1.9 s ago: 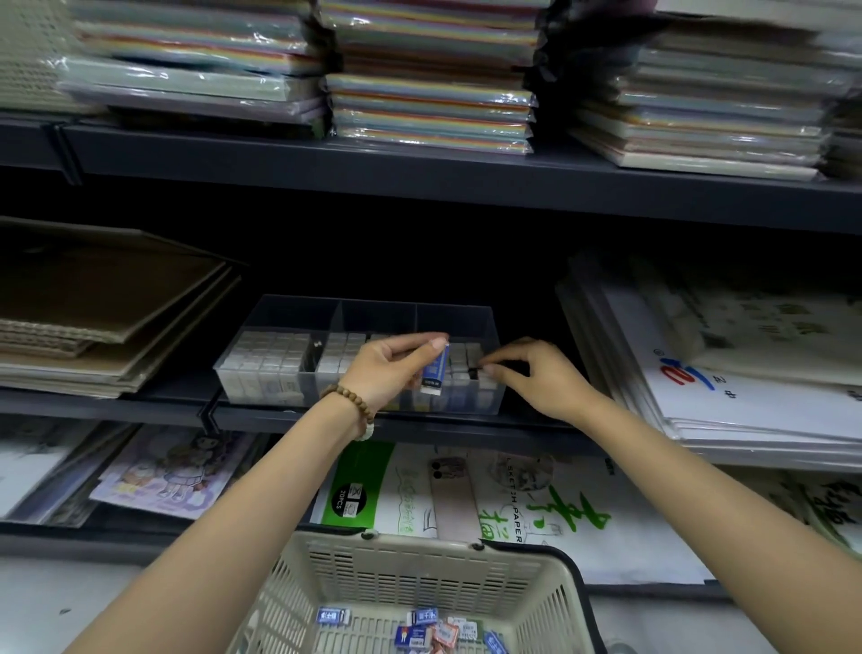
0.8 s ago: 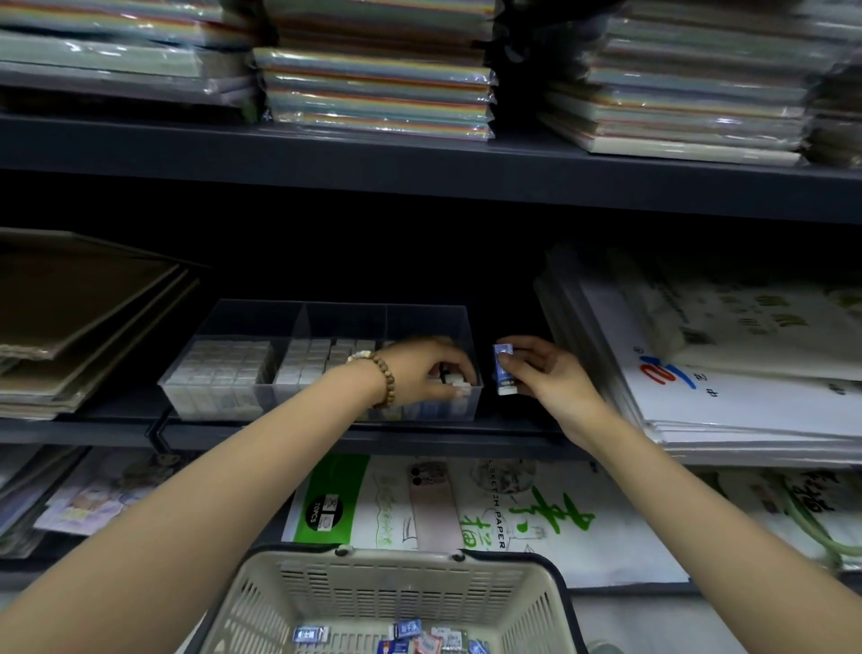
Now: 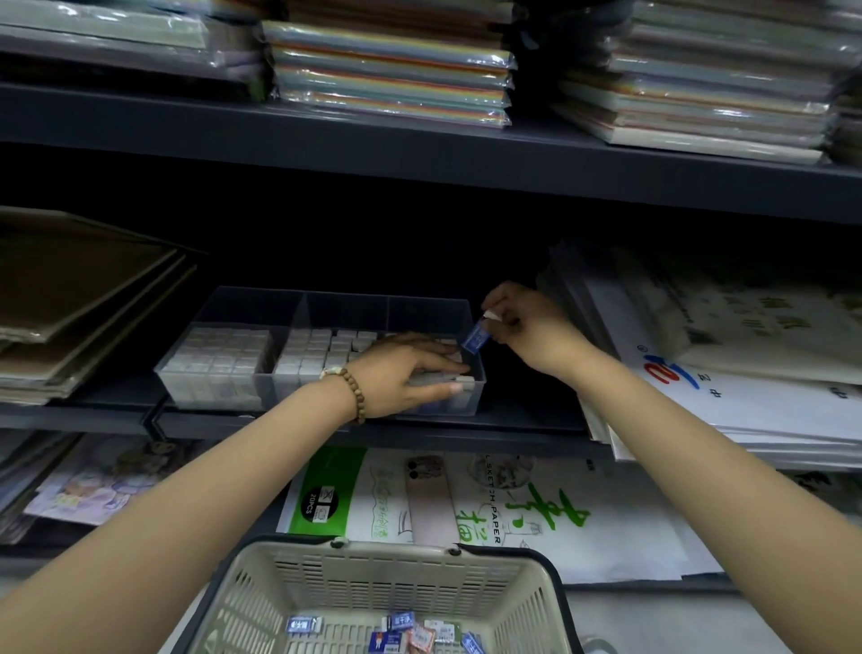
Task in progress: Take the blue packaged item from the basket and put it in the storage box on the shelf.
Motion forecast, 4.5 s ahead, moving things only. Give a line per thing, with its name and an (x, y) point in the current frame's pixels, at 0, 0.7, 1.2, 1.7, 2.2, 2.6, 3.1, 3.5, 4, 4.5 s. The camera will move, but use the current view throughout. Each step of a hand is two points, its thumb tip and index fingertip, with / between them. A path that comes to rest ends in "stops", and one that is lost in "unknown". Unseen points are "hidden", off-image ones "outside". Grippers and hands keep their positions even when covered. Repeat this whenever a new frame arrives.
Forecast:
blue packaged eraser: hidden hidden hidden hidden hidden hidden outside outside outside (358, 623)
blue packaged eraser: hidden hidden hidden hidden hidden hidden outside outside outside (280, 646)
left hand: (459, 386)/(467, 361) (458, 381)/(460, 355) (404, 347)/(410, 337) (385, 449)/(395, 415) outside outside outside outside (282, 652)/(290, 632) (289, 614)/(293, 619)
right hand: (482, 321)/(479, 310) (467, 328)/(456, 316) (458, 338)/(464, 329) (488, 417)/(480, 406) outside outside outside outside outside (344, 622)/(358, 595)

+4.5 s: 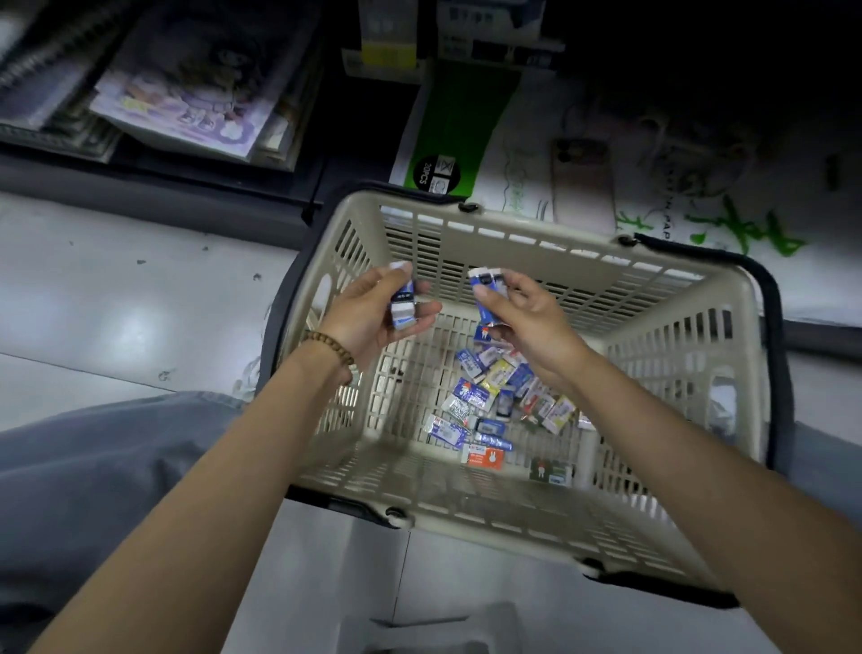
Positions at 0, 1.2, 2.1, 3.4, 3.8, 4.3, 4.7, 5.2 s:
blue packaged eraser: (488, 297) hidden outside hidden hidden hidden hidden hidden
blue packaged eraser: (401, 298) outside outside outside outside outside outside outside
left hand: (411, 268)/(417, 273) outside outside unknown

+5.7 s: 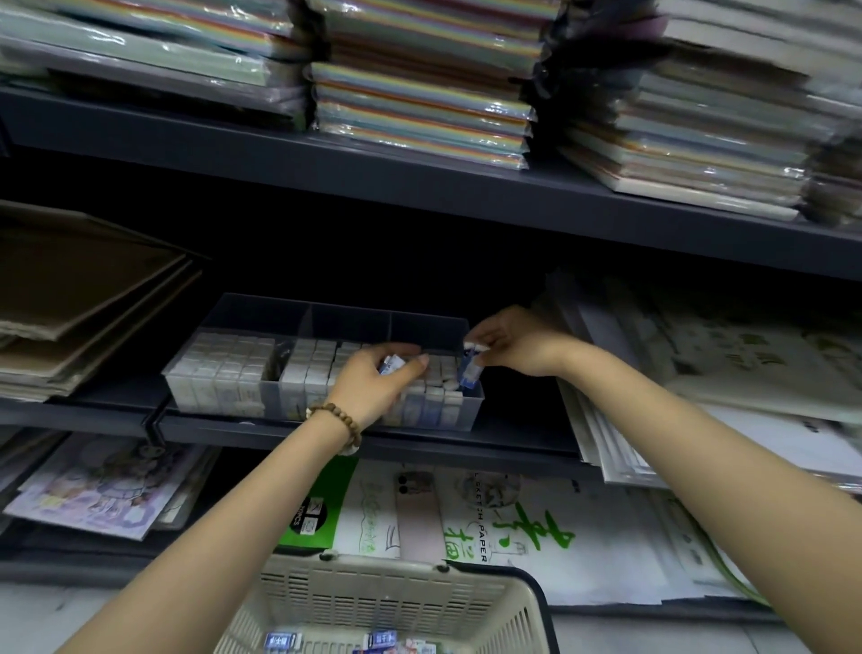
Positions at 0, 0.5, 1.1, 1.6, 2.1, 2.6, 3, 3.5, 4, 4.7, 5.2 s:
blue packaged eraser: (392, 364) (399, 367) (384, 367) (384, 369) (402, 390) (439, 378) (502, 383) (485, 369) (490, 345) (473, 372) hidden
left hand: (422, 356)/(420, 350) (430, 359)/(431, 353) (417, 358)/(419, 354) (416, 357)/(420, 354) (414, 368)/(420, 368) (437, 353)/(453, 378) (416, 359)/(430, 354) (454, 363)/(458, 357) (462, 345)/(461, 329) (440, 400)/(446, 378) (437, 409)/(446, 376)
right hand: (473, 359)/(463, 339) (465, 364)/(459, 336) (448, 380)/(448, 370) (450, 381)/(458, 376) (462, 358)/(463, 360) (449, 354)/(438, 366) (469, 363)/(478, 377) (465, 378)/(483, 363) (500, 331)/(490, 334) (463, 369)/(458, 354) (468, 383)/(458, 370)

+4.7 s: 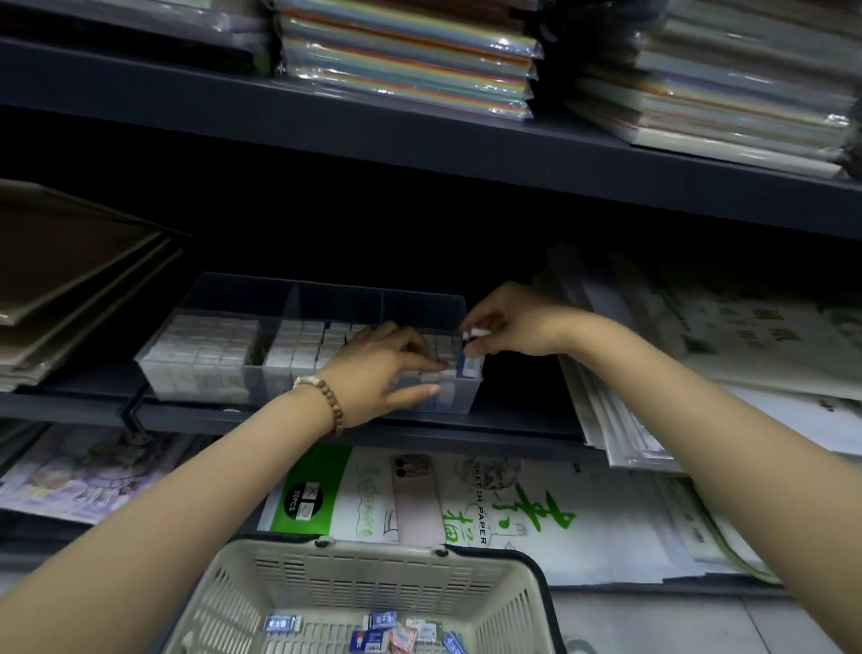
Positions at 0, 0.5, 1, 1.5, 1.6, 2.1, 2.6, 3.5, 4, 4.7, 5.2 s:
left hand: (435, 384)/(443, 360) (433, 394)/(442, 358) (422, 391)/(430, 360) (384, 486)/(387, 426) (370, 552)/(370, 496) outside outside outside outside outside outside
right hand: (460, 351)/(455, 334) (465, 366)/(455, 352) (471, 375)/(462, 354) (479, 474)/(465, 439) (458, 551)/(444, 520) outside outside outside outside outside outside

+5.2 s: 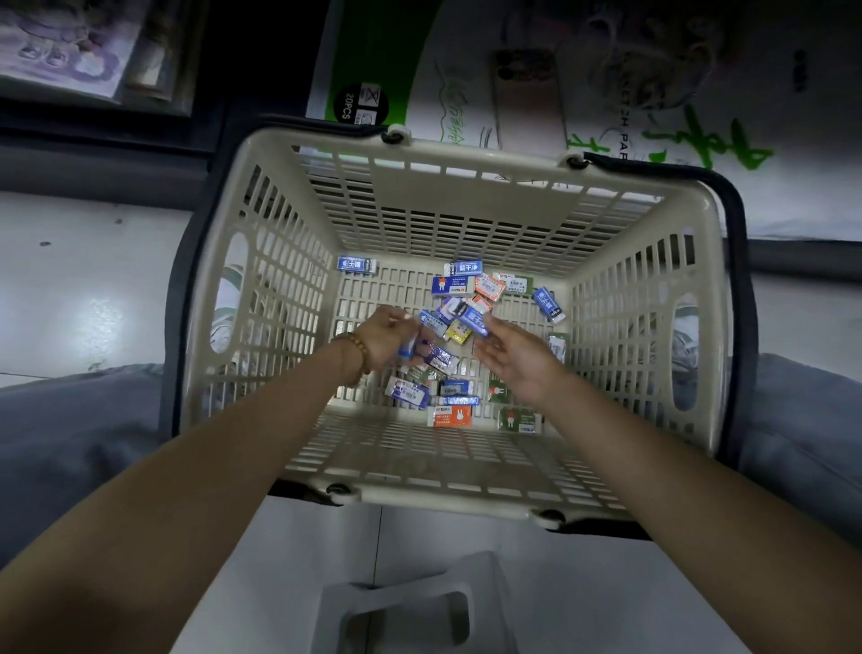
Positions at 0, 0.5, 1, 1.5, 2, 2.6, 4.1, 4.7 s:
bunch of blue packaged erasers: (407, 344) (368, 337) (377, 335) (371, 348) (386, 343) (463, 294) (350, 230) hidden
blue packaged eraser: hidden hidden hidden hidden (472, 333) (482, 290) (413, 204) hidden
left hand: (426, 315)/(417, 325) (388, 321)/(385, 332) (396, 327)/(395, 316) (389, 339)/(389, 332) (405, 314)/(411, 314) (480, 276)/(476, 274) (408, 112)/(433, 147) unknown
right hand: (481, 316)/(479, 320) (448, 415)/(445, 383) (450, 397)/(450, 366) (449, 425)/(452, 402) (465, 331)/(457, 327) (513, 269)/(489, 271) (420, 170)/(411, 128) unknown

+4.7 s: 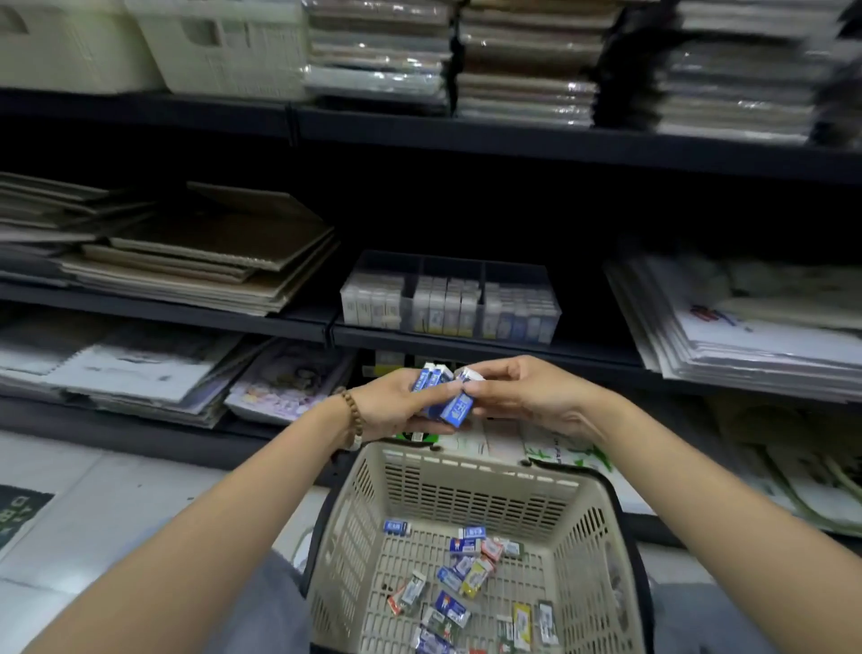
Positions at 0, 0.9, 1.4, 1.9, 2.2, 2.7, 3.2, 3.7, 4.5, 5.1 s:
clear plastic storage box with dividers: (451, 299) (455, 299) (492, 304) (459, 311) (494, 312) (518, 303) (487, 309) (493, 304) stops
bunch of blue packaged erasers: (430, 384) (340, 293) (377, 285) (368, 326) (460, 345) (474, 301) (466, 300) (356, 297) (348, 305) (378, 292)
blue packaged eraser: (461, 401) (471, 340) (475, 323) (492, 316) (549, 315) (566, 319) (564, 297) (446, 277) (398, 309) hidden
left hand: (460, 387)/(470, 394) (359, 277)/(352, 307) (399, 271)/(395, 296) (402, 320)/(373, 339) (492, 339)/(481, 357) (496, 302)/(479, 310) (494, 296)/(483, 311) (390, 295)/(376, 304) (368, 286)/(364, 309) (397, 295)/(386, 287)
right hand: (464, 389)/(448, 380) (471, 330)/(498, 325) (482, 312)/(504, 310) (497, 306)/(500, 297) (556, 313)/(560, 299) (570, 316)/(577, 304) (569, 293)/(573, 277) (453, 275)/(452, 261) (398, 308)/(410, 297) (385, 269)/(375, 268)

